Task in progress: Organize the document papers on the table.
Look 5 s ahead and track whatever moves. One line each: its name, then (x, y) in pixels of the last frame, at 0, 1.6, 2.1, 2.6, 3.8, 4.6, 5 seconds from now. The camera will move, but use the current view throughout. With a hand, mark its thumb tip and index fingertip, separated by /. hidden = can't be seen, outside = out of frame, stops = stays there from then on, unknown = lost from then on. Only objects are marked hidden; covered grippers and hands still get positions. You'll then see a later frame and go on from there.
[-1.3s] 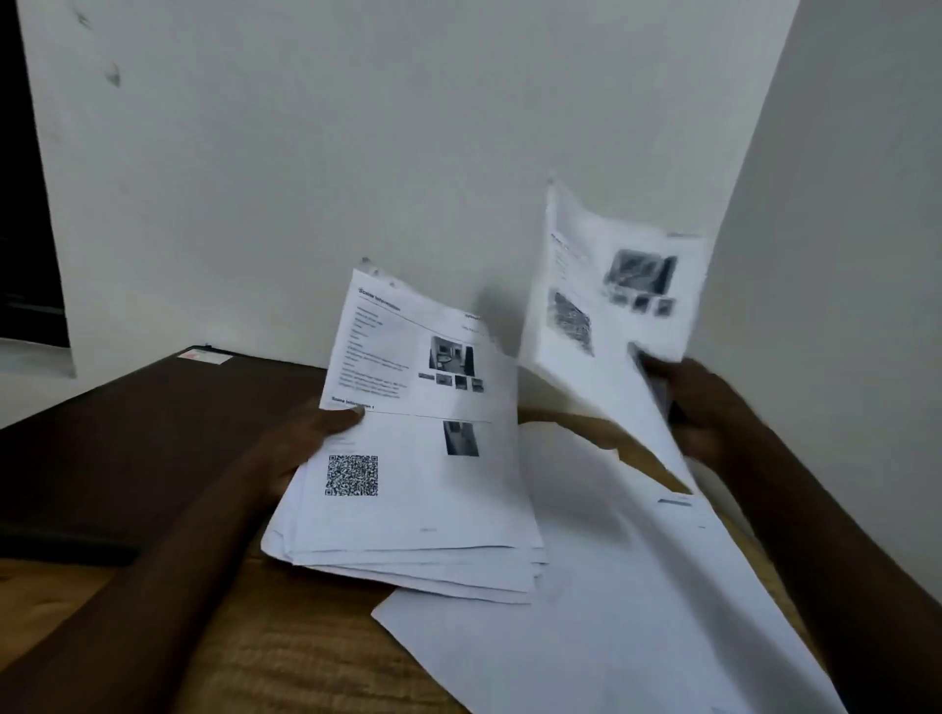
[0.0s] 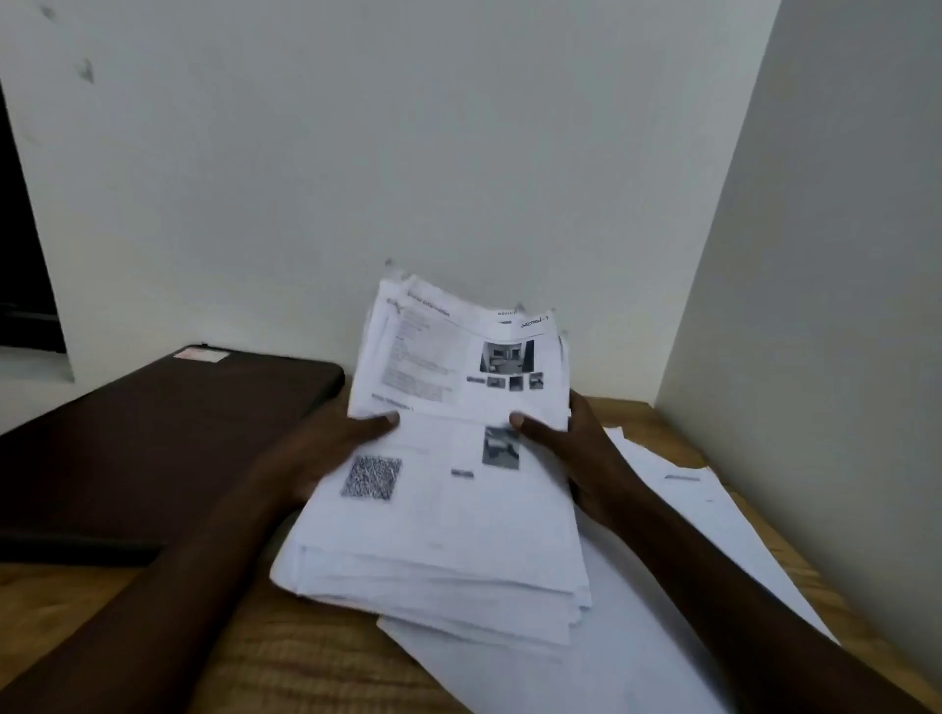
stack of printed papers: (442, 464) (410, 431) (410, 450) (405, 441) (442, 449) (385, 381) (360, 377)
sheet with photos and QR code: (453, 434) (413, 407) (369, 450) (367, 427) hidden hidden hidden
sheet with wide photo and QR code: (603, 633) (623, 330) (544, 369) (479, 401) (421, 429) (369, 375) (336, 368)
left hand: (395, 413)/(411, 398) (359, 405)/(372, 393) (387, 396)/(383, 393) (350, 396)/(379, 381) (304, 324)/(384, 327) (322, 383)/(322, 367) (303, 384)/(311, 370)
right hand: (505, 420)/(525, 392) (708, 277)/(692, 263) unknown

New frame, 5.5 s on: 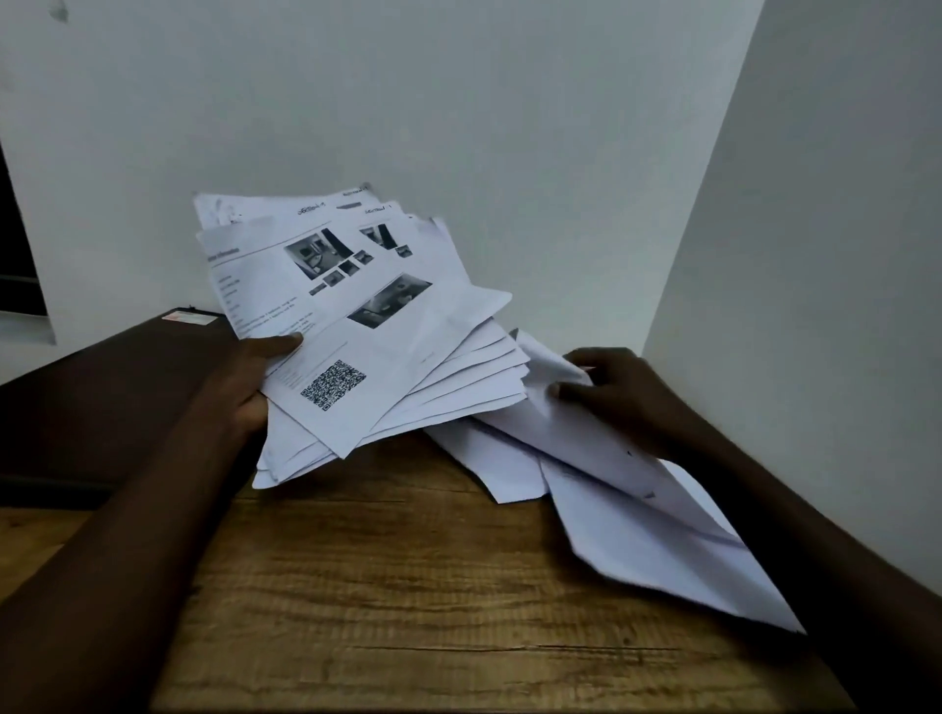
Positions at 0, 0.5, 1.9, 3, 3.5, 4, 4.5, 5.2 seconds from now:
stack of printed papers: (368, 339) (396, 431) (455, 332) (449, 193) (413, 312) (373, 377) (342, 427) (363, 433)
sheet with wide photo and QR code: (350, 317) (403, 410) hidden hidden hidden hidden hidden hidden
sheet with photos and QR code: (589, 434) (571, 278) (497, 301) (464, 202) (429, 301) (370, 383) (340, 425) (353, 429)
white text sheet: hidden (569, 484) (569, 484) (569, 484) (569, 484) (569, 484) (521, 420) (530, 334)
left hand: (314, 342)/(327, 336) (367, 393)/(372, 366) (406, 268)/(416, 247) (370, 186)/(359, 148) (367, 262)/(354, 227) unknown
right hand: (557, 386)/(551, 383) (668, 234)/(649, 230) (532, 290)/(522, 295) (541, 181)/(538, 166) (494, 224)/(504, 205) (457, 467)/(478, 407) (485, 421)/(485, 424) (587, 358)/(607, 374)

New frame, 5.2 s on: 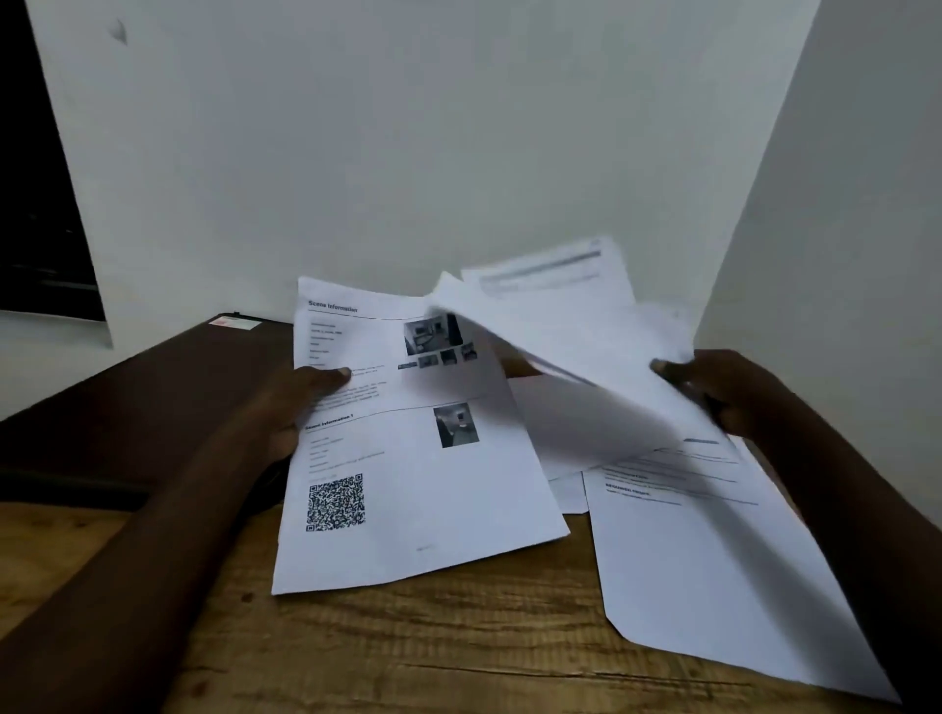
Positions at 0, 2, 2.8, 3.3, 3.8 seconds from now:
stack of printed papers: (405, 439) (368, 408) (422, 452) (384, 454) (409, 457)
sheet with photos and QR code: (405, 439) (359, 379) hidden hidden hidden
white text sheet: (574, 339) (473, 483) (423, 423) (391, 442) (417, 445)
left hand: (353, 379)/(365, 367) (343, 368)/(370, 366) (364, 367)/(385, 348) (337, 375)/(330, 373) (347, 393)/(360, 381)
right hand: (635, 363)/(657, 380) (548, 365)/(548, 364) (554, 304)/(520, 332) unknown

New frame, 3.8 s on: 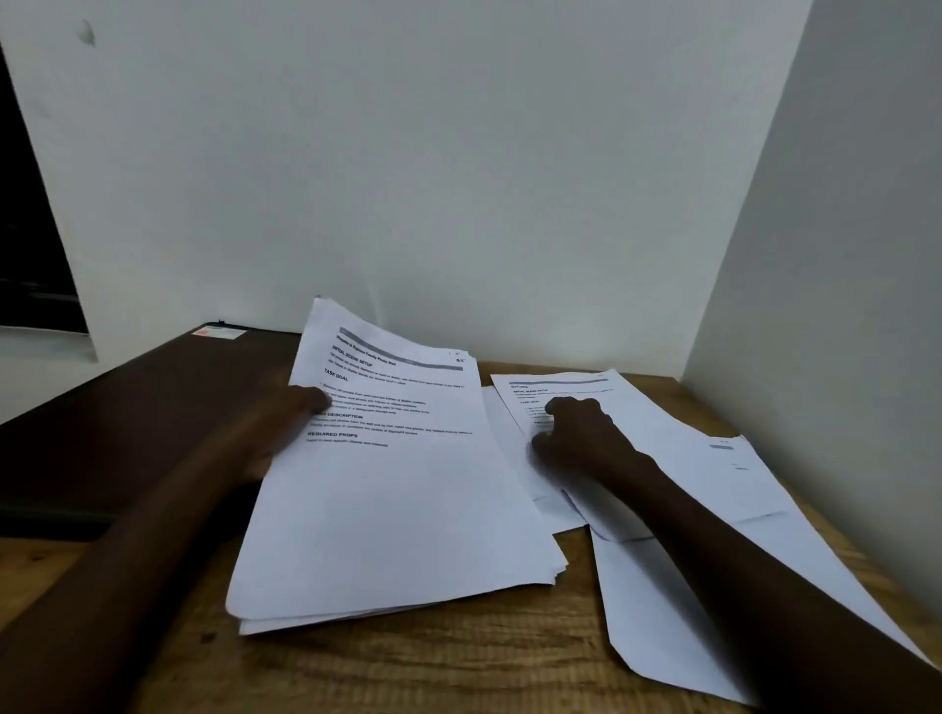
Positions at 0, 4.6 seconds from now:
white text sheet: (603, 442) (416, 420)
right hand: (537, 440)/(549, 428) (534, 324)/(528, 329)

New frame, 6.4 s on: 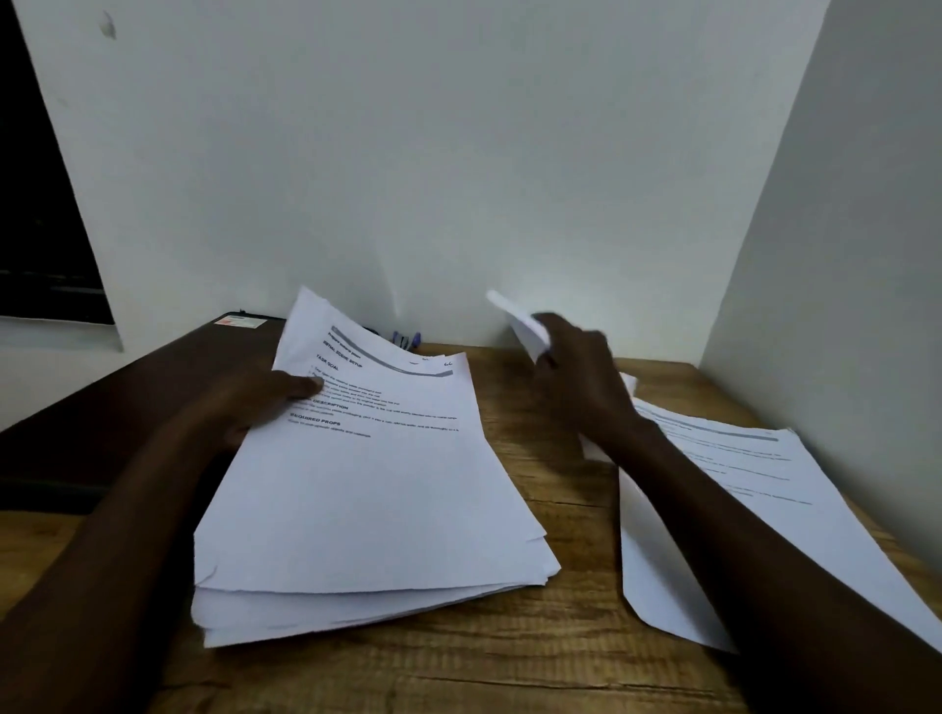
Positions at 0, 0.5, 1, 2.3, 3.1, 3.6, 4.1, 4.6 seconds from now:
stack of printed papers: (368, 471) (368, 471) (400, 450) (470, 485) (480, 486) (506, 347) (564, 320) (566, 280)
white text sheet: (368, 456) (315, 530) hidden hidden hidden hidden hidden hidden
white text sheet: (559, 361) (407, 420) (408, 404) (465, 456) hidden hidden hidden hidden
white text sheet with curled corner: (751, 523) (751, 523) (751, 523) (717, 477) (517, 432) (612, 313) (886, 284) (790, 213)
left hand: (321, 387)/(328, 374) (341, 378)/(348, 362) (336, 373)/(345, 357) (420, 409)/(421, 371) (403, 379)/(411, 358) (458, 289)/(457, 257) (520, 239)/(508, 194) (514, 248)/(499, 207)
right hand: (538, 355)/(526, 323) (379, 486)/(336, 459) (509, 355)/(498, 378) (600, 390)/(593, 355) (528, 336)/(577, 297) (579, 325)/(574, 297) (647, 281)/(645, 242) (632, 263)/(634, 231)

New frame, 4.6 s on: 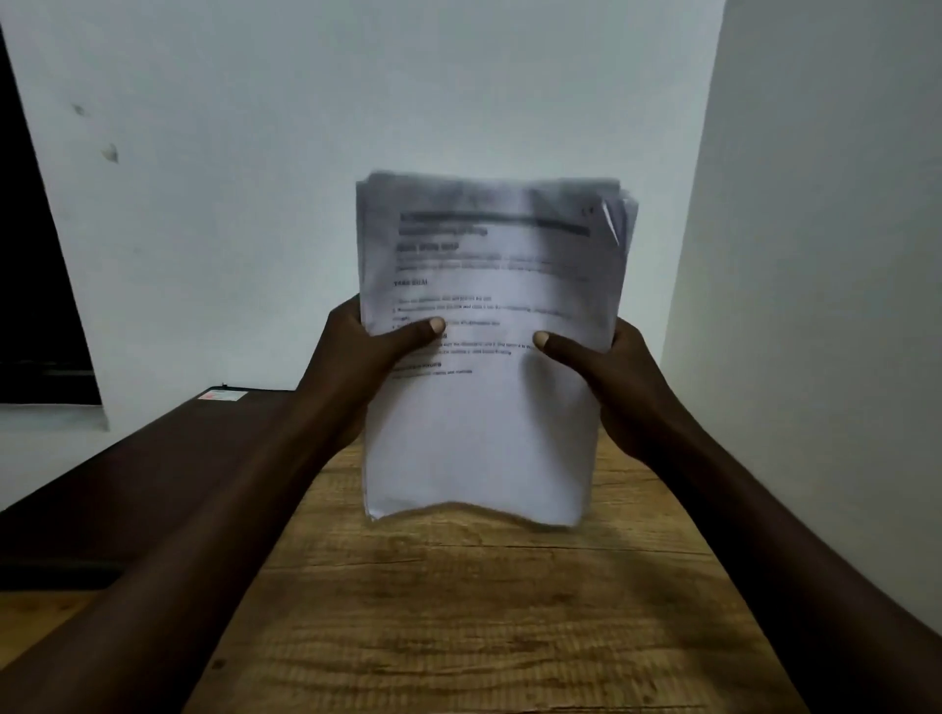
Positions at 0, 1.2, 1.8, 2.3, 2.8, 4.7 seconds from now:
stack of printed papers: (489, 350) (480, 394) (507, 456) (450, 501) (456, 522) (441, 526)
white text sheet with curled corner: (489, 350) (482, 394) (515, 461) (456, 504) (459, 525) (687, 529)
left hand: (440, 329)/(430, 295) (435, 450)/(438, 416) (453, 495)/(472, 459) (408, 443)/(421, 427) (424, 464)/(424, 434) (386, 441)/(384, 433)
right hand: (538, 335)/(543, 306) (535, 421)/(522, 423) (575, 415)/(562, 407) (528, 439)/(513, 440) (535, 450)/(538, 450) (540, 421)/(549, 422)

